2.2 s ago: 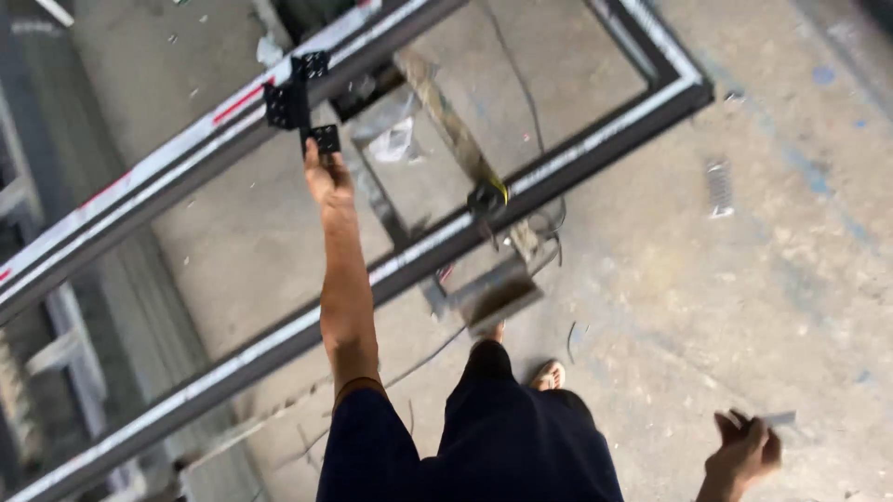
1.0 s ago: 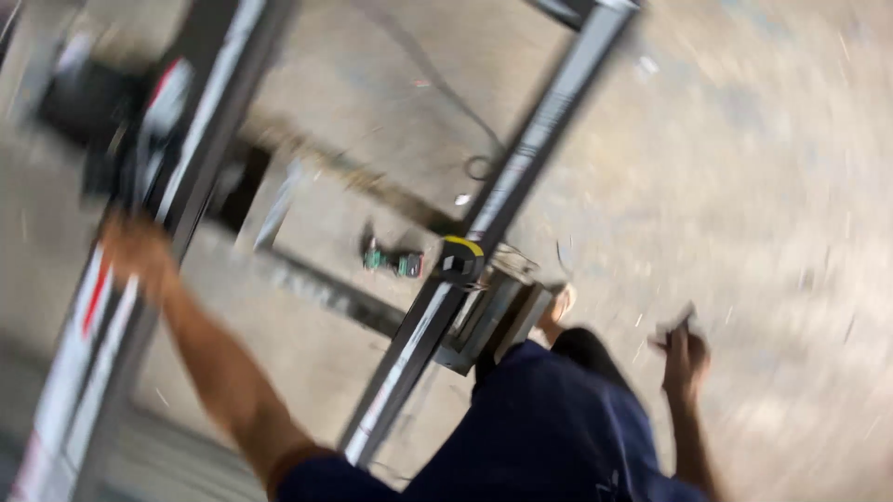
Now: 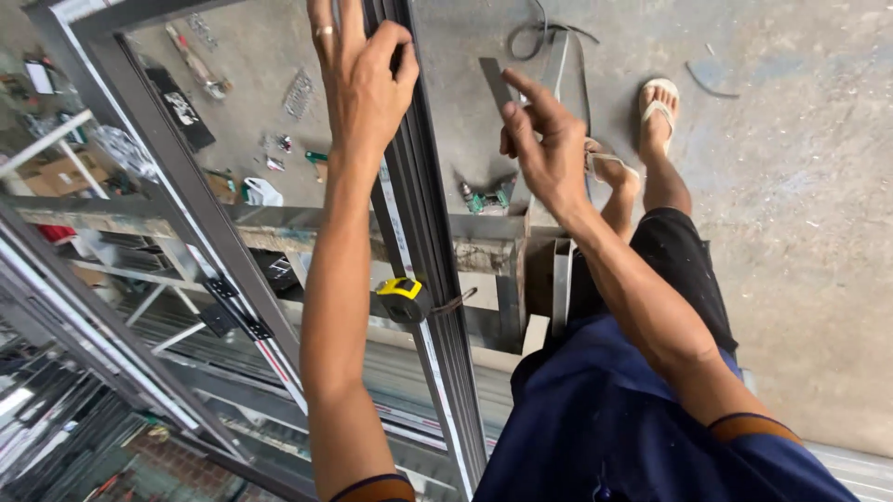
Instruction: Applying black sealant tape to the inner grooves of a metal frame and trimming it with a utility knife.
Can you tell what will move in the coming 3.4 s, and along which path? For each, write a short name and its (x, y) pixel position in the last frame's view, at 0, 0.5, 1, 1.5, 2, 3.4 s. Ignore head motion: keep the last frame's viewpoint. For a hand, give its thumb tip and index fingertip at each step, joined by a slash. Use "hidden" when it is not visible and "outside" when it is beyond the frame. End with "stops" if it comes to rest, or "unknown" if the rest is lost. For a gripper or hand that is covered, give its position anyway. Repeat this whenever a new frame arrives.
flat metal knife blade: (497, 86) (440, 47) (431, 44) (426, 45) (446, 137) (426, 50)
left hand: (408, 36)/(400, 45) (402, 21)/(407, 34) (398, 22)/(407, 31) (377, 24)/(411, 13) (400, 16)/(410, 16) (412, 7)/(411, 15)
right hand: (507, 107)/(507, 70) (453, 76)/(453, 36) (444, 70)/(441, 34) (443, 75)/(438, 37) (466, 157)/(457, 127) (444, 82)/(440, 43)

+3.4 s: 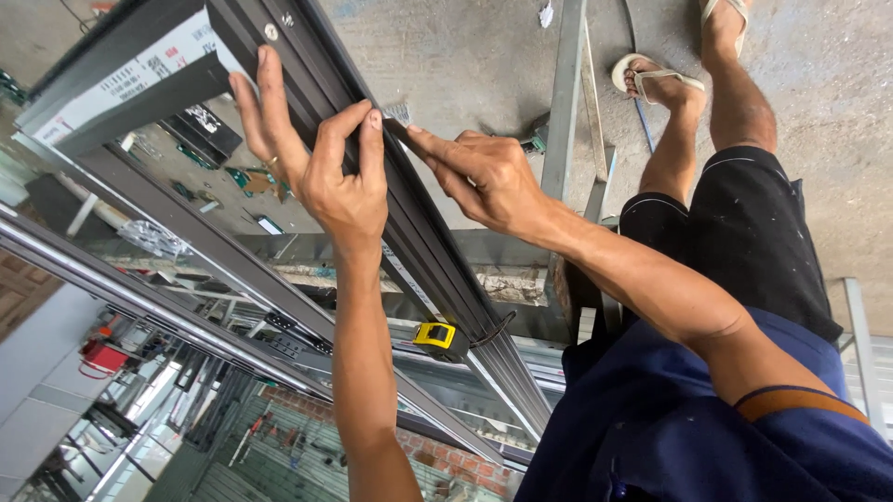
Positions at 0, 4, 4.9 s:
flat metal knife blade: (402, 135) (470, 248) (481, 235)
right hand: (433, 159)/(415, 129) (486, 255)/(461, 242) (504, 248)/(490, 228)

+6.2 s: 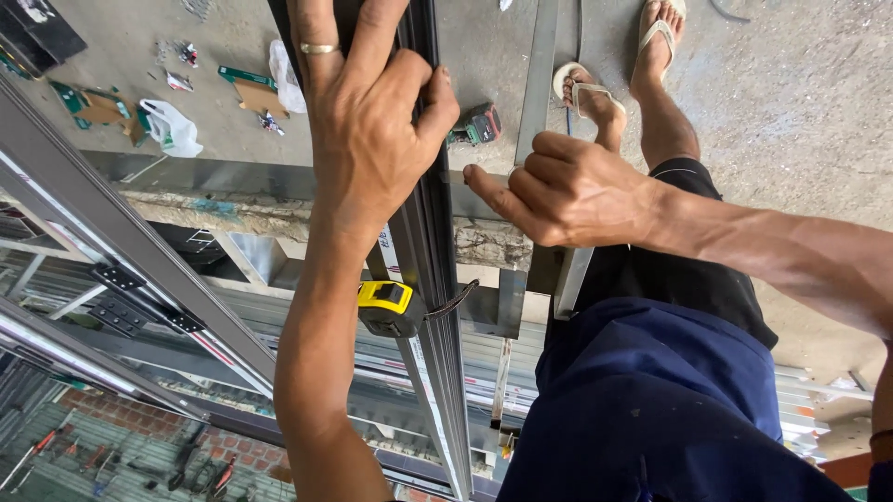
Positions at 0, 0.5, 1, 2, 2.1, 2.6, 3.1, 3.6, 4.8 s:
flat metal knife blade: (459, 177) (462, 176) (635, 1) outside outside outside outside outside outside
black rubber seal strip: (441, 98) (419, 29) outside outside outside outside outside stops
left hand: (433, 62)/(408, 96) (433, 33)/(411, 75) outside (386, 40)/(379, 39) (398, 37)/(392, 36) (409, 32)/(403, 39) (404, 23)/(399, 34) (402, 19)/(398, 34) (391, 20)/(390, 25)
right hand: (509, 164)/(472, 165) (509, 165)/(473, 162) (655, 34)/(656, 35) outside outside outside outside outside outside

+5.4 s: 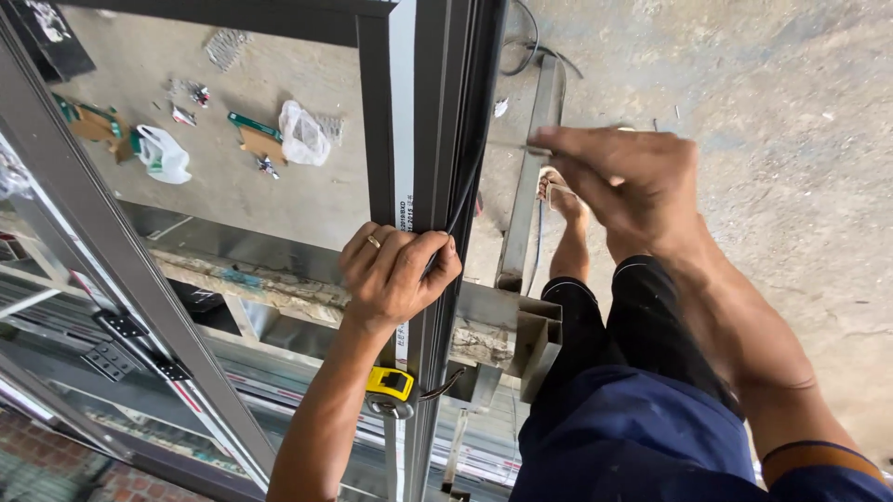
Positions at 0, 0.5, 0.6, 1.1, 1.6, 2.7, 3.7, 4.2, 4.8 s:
flat metal knife blade: (537, 149) (499, 142) (499, 142) (497, 145) (496, 149) (770, 351) (752, 442) (618, 470) outside
black rubber seal strip: (465, 192) (465, 191) (466, 191) (469, 194) (489, 238) hidden hidden hidden hidden
left hand: (444, 233)/(441, 238) (445, 235)/(445, 237) (445, 235)/(443, 237) (449, 237)/(448, 241) (515, 309)/(514, 313) (548, 478)/(551, 456) outside outside outside
right hand: (554, 167)/(548, 144) (545, 154)/(512, 147) (544, 156)/(514, 148) (542, 163)/(515, 157) (530, 160)/(513, 154) (766, 362)/(777, 360) (751, 447)/(755, 438) (610, 473)/(609, 473) outside/(535, 499)

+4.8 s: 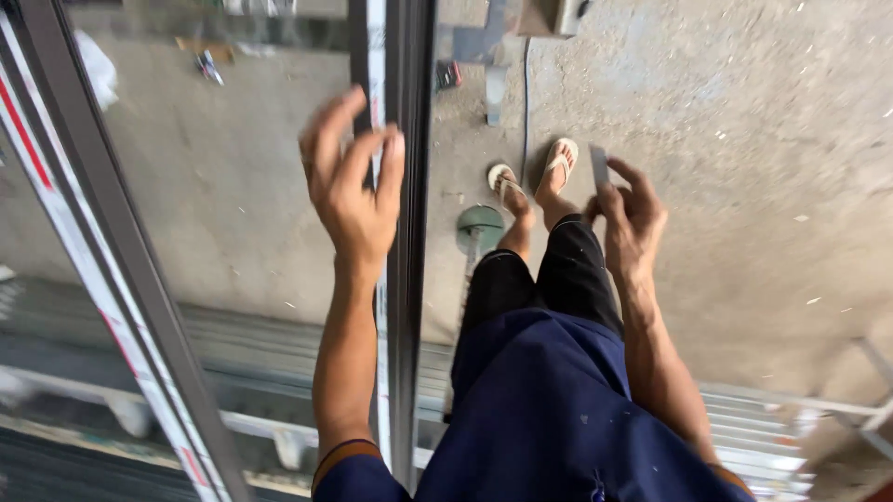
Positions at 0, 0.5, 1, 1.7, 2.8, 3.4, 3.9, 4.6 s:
flat metal knife blade: (600, 167) outside outside outside outside outside outside outside
left hand: (396, 135)/(395, 132) outside outside outside outside outside outside outside
right hand: (603, 179)/(603, 161) (524, 3)/outside outside outside outside outside outside (479, 10)/outside

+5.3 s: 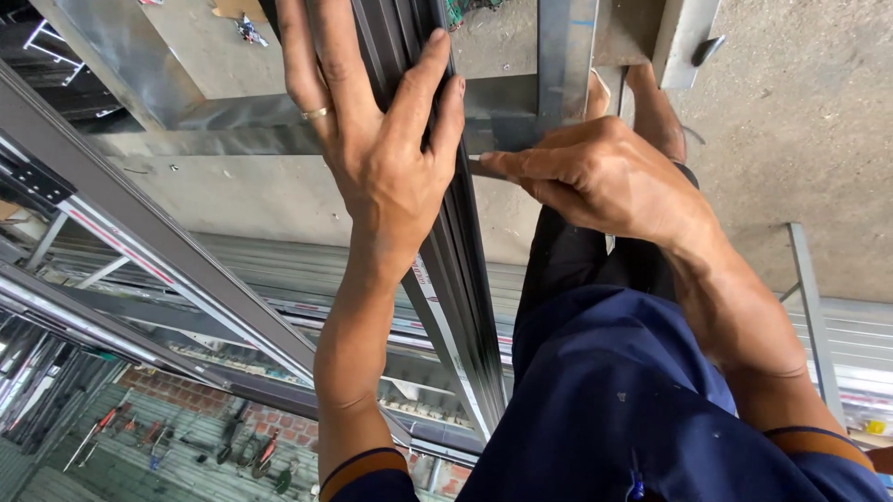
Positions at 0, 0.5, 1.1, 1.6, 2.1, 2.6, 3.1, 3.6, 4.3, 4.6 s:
flat metal knife blade: (481, 166) (488, 211) (490, 230) (490, 231) (490, 231) (491, 231) (488, 240) (486, 249) (486, 241) (480, 243)
left hand: (447, 61)/(449, 42) (445, 62)/(450, 38) (443, 63)/(446, 37) (443, 63)/(447, 38) (442, 63)/(448, 34) (444, 63)/(447, 39) (456, 132)/(441, 169) (449, 133)/(438, 171) (450, 139)/(436, 172) (451, 160)/(440, 186)
right hand: (521, 171)/(486, 159) (522, 216)/(487, 200) (521, 237)/(485, 221) (521, 238)/(485, 223) (518, 238)/(484, 222) (517, 238)/(485, 218) (537, 267)/(515, 242) (518, 263)/(502, 253) (511, 255)/(495, 246) (512, 251)/(491, 245)

